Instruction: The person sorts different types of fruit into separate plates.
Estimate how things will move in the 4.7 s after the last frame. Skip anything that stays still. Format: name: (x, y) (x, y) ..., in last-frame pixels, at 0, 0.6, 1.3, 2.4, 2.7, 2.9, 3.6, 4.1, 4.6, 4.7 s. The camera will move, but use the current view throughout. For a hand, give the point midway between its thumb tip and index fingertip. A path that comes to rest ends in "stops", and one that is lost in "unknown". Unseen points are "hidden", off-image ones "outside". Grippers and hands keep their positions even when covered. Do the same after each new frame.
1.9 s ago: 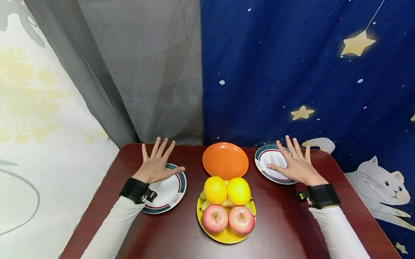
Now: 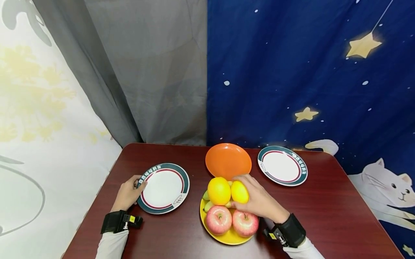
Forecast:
orange: (241, 192) (238, 170) (144, 170) (157, 179) stops
orange: (219, 191) (219, 191) (219, 191) (219, 191) (219, 191) (219, 191) (218, 192) (218, 189) (183, 163) (180, 163)
right hand: (234, 194) (228, 171) (141, 172) (154, 169) (181, 168) (199, 181) (212, 197) (210, 193) (178, 168) (175, 168)

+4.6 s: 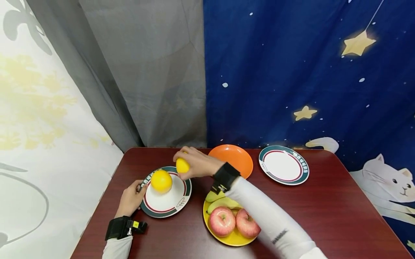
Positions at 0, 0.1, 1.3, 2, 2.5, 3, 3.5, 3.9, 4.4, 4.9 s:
orange: (184, 165) (181, 165) (176, 177) stops
red apple: (222, 222) (222, 222) (222, 222) (222, 222) (222, 222) (222, 222) (222, 222) (222, 222) (222, 222) (212, 172)
left hand: (149, 184) (149, 184) (148, 185) (148, 184) (140, 181) (210, 201) (234, 225) (234, 224) (234, 225) (226, 174)
right hand: (180, 170) (177, 170) (187, 164) (259, 165) (253, 162) stops

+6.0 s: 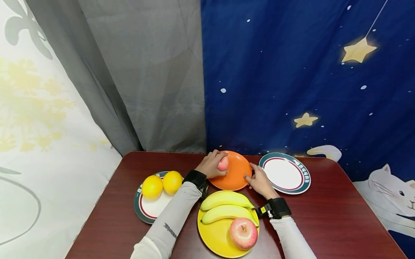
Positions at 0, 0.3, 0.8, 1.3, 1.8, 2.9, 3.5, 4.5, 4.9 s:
red apple: (244, 233) (244, 233) (244, 233) (242, 232) (241, 232) (245, 162) (241, 169) stops
left hand: (231, 164) (232, 158) (243, 187) (254, 236) (255, 240) (254, 164) (251, 169) (242, 198) (237, 214)
right hand: (250, 170) (250, 170) (250, 170) (250, 170) (250, 170) (251, 171) (251, 171) (309, 170) (309, 175)

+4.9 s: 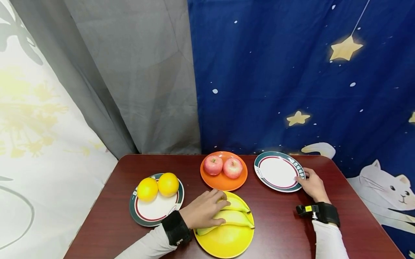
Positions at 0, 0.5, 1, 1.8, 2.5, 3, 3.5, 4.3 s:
banana: (226, 217) (231, 226) (246, 212) (281, 158) (282, 171) stops
left hand: (231, 213) (238, 226) (249, 212) (284, 159) (281, 172) (275, 167) (244, 203) (237, 205)

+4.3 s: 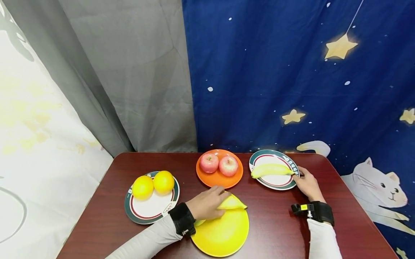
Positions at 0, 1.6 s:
banana: (223, 204) (286, 168)
left hand: (232, 202) (282, 170)

